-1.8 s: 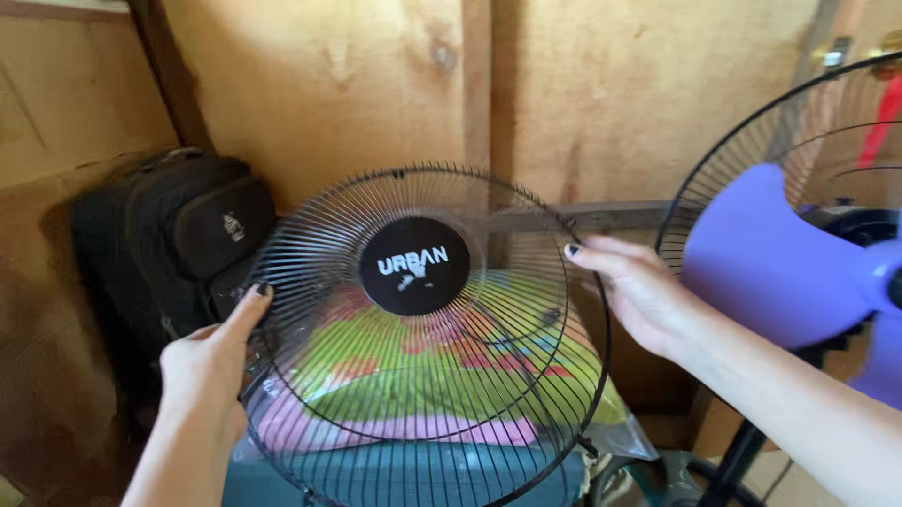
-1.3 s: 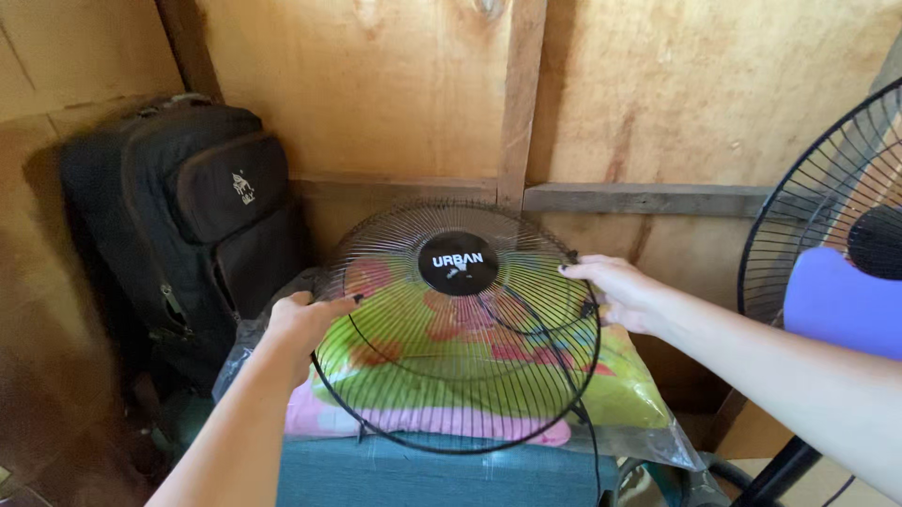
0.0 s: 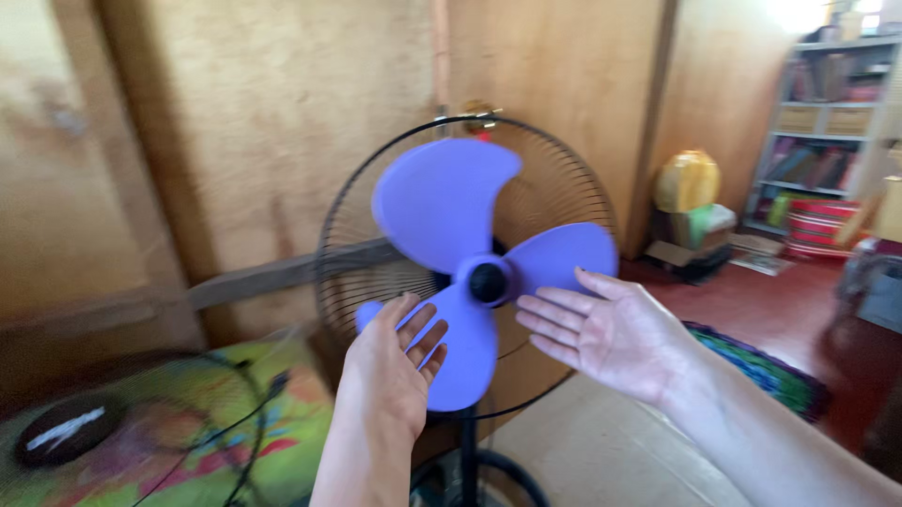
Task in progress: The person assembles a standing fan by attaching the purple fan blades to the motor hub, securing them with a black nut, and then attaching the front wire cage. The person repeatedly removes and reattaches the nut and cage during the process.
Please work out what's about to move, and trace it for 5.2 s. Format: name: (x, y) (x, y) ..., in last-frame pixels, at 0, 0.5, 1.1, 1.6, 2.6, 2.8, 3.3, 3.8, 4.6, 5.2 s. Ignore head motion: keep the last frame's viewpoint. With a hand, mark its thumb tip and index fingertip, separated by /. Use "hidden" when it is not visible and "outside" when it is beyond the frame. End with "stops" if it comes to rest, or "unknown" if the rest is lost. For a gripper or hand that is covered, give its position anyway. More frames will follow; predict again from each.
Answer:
black blade nut: (488, 282) (488, 282) (488, 282) (473, 282) (484, 280) (485, 289) (484, 297) (476, 290) (474, 294) (479, 284)
left hand: (400, 300)/(418, 296) (417, 316)/(469, 303) (323, 295)/(383, 286) (402, 298)/(386, 291) (400, 338)/(380, 339) (379, 314)/(346, 311) (392, 230)/(383, 230) (373, 248)/(377, 243) (351, 326)/(347, 318) (353, 342)/(341, 337)
right hand: (580, 271)/(532, 294) (672, 274)/(592, 296) (602, 255)/(545, 272) (486, 285)/(497, 282) (486, 272)/(483, 288) (493, 273)/(494, 310) (485, 292)/(497, 324) (486, 272)/(479, 324) (484, 275)/(479, 324) (474, 280)/(494, 311)

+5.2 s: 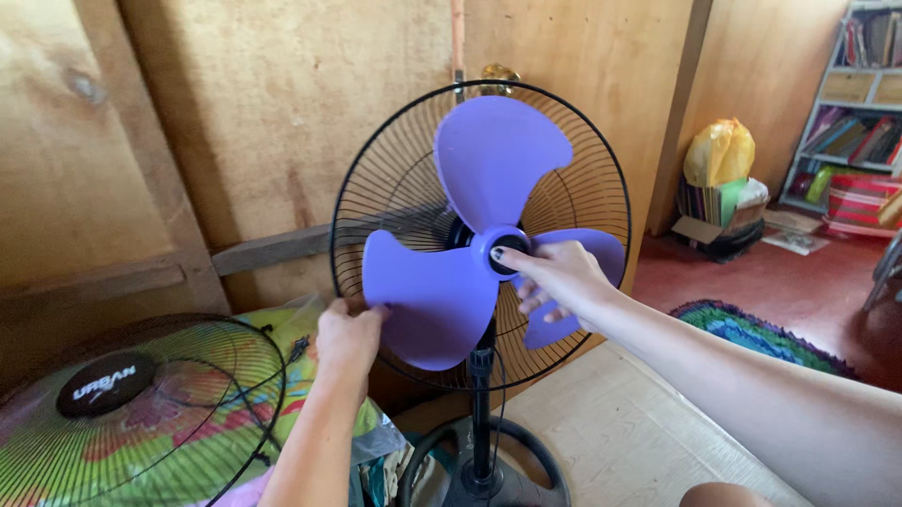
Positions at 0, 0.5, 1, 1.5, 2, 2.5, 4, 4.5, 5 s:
black blade nut: (507, 253) (511, 254) (516, 253) (497, 258) (467, 251) (400, 253) (519, 251) (340, 313) (178, 332)
left hand: (379, 309)/(367, 304) (380, 313)/(376, 308) (387, 328)/(383, 325) (375, 315)/(365, 309) (457, 264)/(468, 257) (360, 251)/(388, 257) (452, 256)/(492, 266) (264, 307)/(294, 276) (94, 373)/(127, 298)
right hand: (502, 249)/(521, 282) (523, 239)/(495, 273) (530, 244)/(512, 268) (512, 253)/(494, 268) (471, 260)/(480, 263) (475, 275)/(457, 259) (560, 245)/(531, 227) (428, 291)/(384, 270) (289, 320)/(258, 301)

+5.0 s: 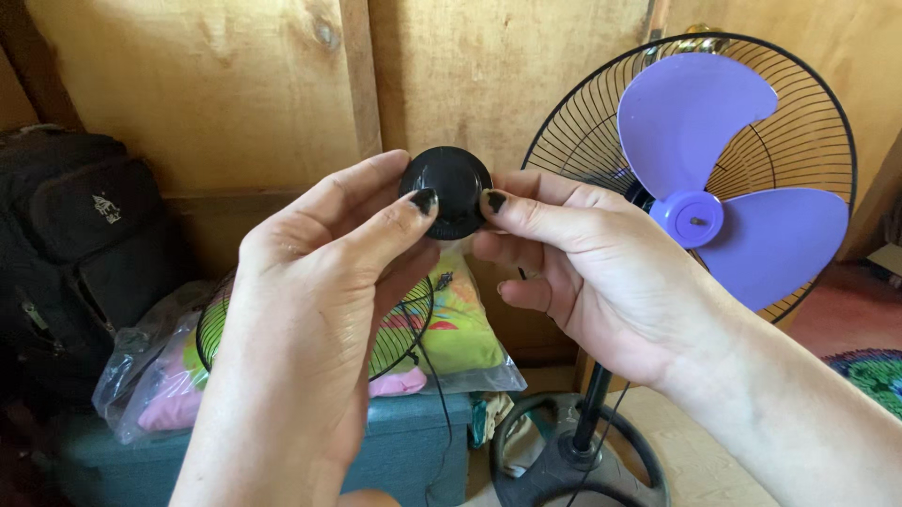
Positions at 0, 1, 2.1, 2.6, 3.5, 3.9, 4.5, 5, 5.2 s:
black blade nut: (445, 192) (405, 224) (312, 256) stops
purple three-blade fan propeller: (691, 220) (691, 220) (691, 220) (668, 218) (661, 230) stops
left hand: (413, 197)/(417, 162) (382, 242)/(388, 235) (377, 153)/(364, 141) (656, 226)/(594, 188) (646, 226)/(629, 214) (647, 229)/(637, 215) (565, 232)/(547, 197) (550, 210)/(499, 188) (555, 217)/(493, 198)
right hand: (513, 205)/(485, 190) (500, 240)/(488, 235) (588, 214)/(574, 211) (697, 219)/(703, 176) (668, 239)/(683, 219) (672, 240)/(673, 215) (721, 245)/(759, 186) (693, 290)/(684, 282) (701, 238)/(723, 210)

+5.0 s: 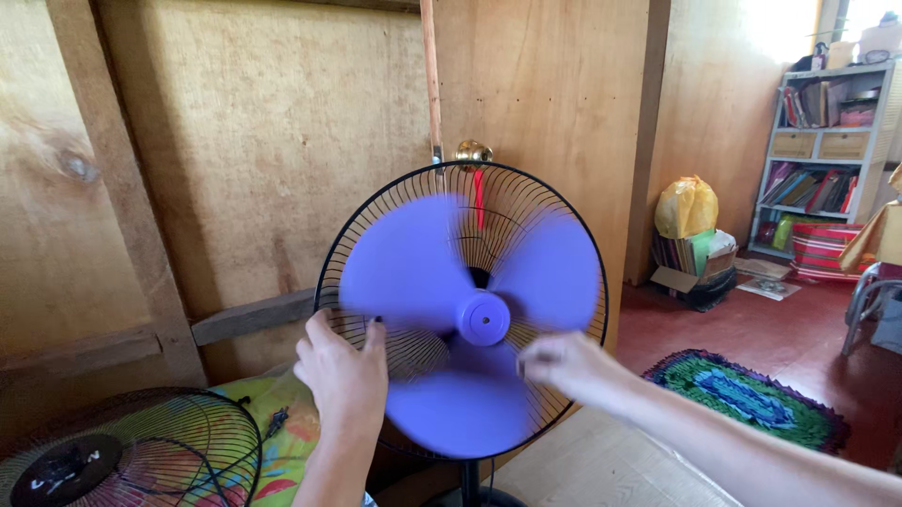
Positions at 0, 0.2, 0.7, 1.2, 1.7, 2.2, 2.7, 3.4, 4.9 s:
left hand: (379, 326)/(320, 314) (389, 328)/(320, 321) (475, 349)/(440, 328) (471, 322)/(458, 313) (469, 323)/(452, 315) (474, 324)/(439, 304) (501, 318)/(459, 300) (428, 265)/(461, 283) (308, 392)/(358, 381)
right hand: (525, 372)/(519, 363) (516, 325)/(527, 294) (492, 332)/(495, 292) (491, 323)/(487, 301) (485, 327)/(487, 307) (527, 305)/(529, 278) (559, 314)/(544, 295) (570, 246)/(489, 312) (673, 297)/(592, 316)

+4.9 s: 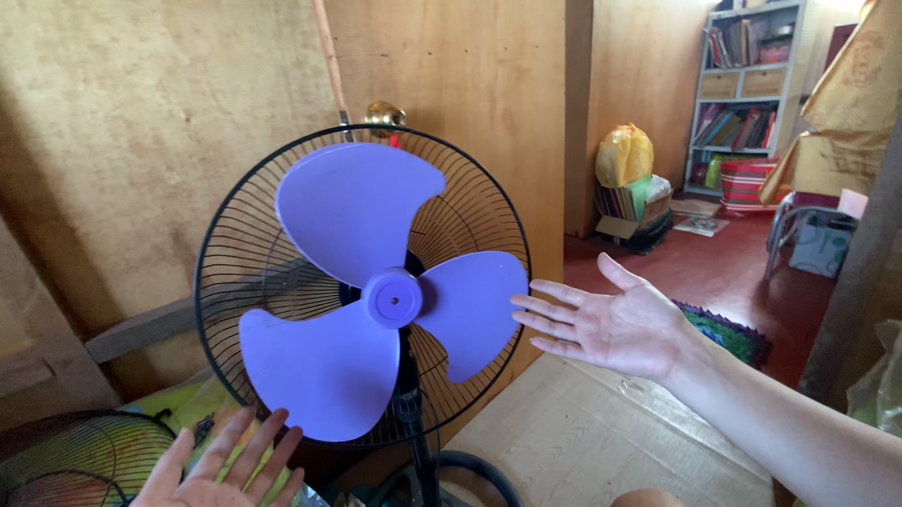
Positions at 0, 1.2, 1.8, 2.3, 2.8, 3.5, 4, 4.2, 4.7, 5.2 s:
purple three-blade fan propeller: (392, 299) (343, 309) (309, 329) (306, 342) (326, 335) (326, 335) (326, 335) (326, 335) (374, 314) (394, 313)
black standing fan with rear wire cage: (366, 289) (382, 286) (364, 309) (369, 320) (376, 314) (376, 314) (376, 314) (376, 314) (368, 298) (359, 300)
left hand: (209, 409)/(274, 385) (353, 317)/(358, 315) (343, 321)/(339, 327) (345, 377)/(344, 355) (296, 372)/(307, 364) (211, 390)/(274, 363) (259, 364)/(292, 346) (285, 350)/(307, 337) (179, 360)/(165, 355) (242, 293)/(150, 250)
right hand: (600, 252)/(522, 281) (502, 276)/(510, 284) (430, 336)/(449, 346) (435, 361)/(443, 373) (480, 301)/(399, 338) (544, 235)/(431, 301) (536, 314)/(527, 268) (495, 344)/(501, 277) (518, 276)/(508, 243) (490, 248)/(499, 214)

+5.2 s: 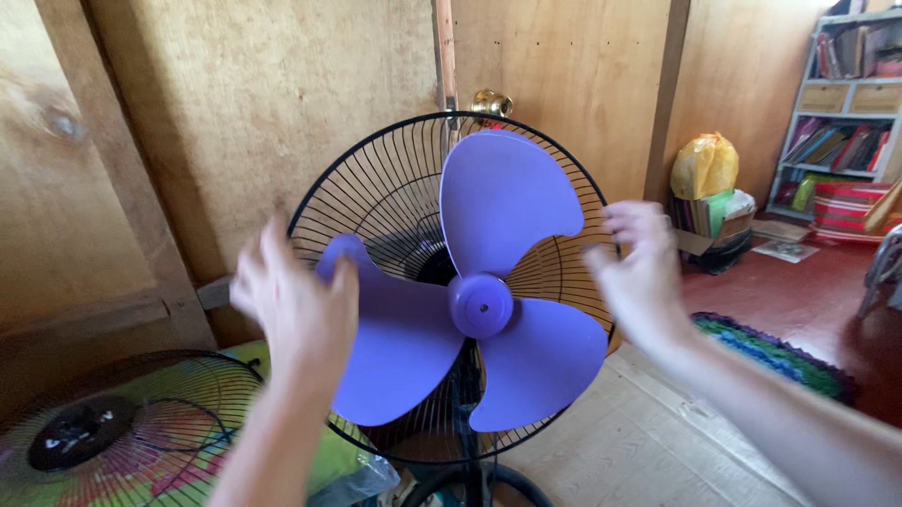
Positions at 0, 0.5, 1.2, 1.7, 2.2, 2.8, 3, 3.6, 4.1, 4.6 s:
purple three-blade fan propeller: (481, 306) (480, 295) (486, 304) (490, 309) (479, 300) (459, 283) (468, 287) (467, 305) stops
black standing fan with rear wire cage: (454, 287) (451, 280) (454, 290) (459, 301) (456, 295) (438, 273) (448, 280) (450, 299) stops
left hand: (347, 266)/(274, 214) (340, 233)/(359, 211) (304, 295)/(316, 279) (321, 391)/(303, 367) (338, 392)/(287, 339) (339, 347)/(285, 314) (348, 344)/(286, 317) (408, 267)/(391, 276) (186, 269)/(315, 266) (42, 367)/(207, 324)
right hand: (591, 252)/(606, 217) (474, 329)/(469, 263) (536, 294)/(524, 258) (621, 320)/(610, 290) (615, 329)/(616, 290) (663, 352)/(665, 310) (645, 343)/(641, 314) (505, 236)/(452, 311) (598, 208)/(500, 242) (705, 221)/(602, 250)

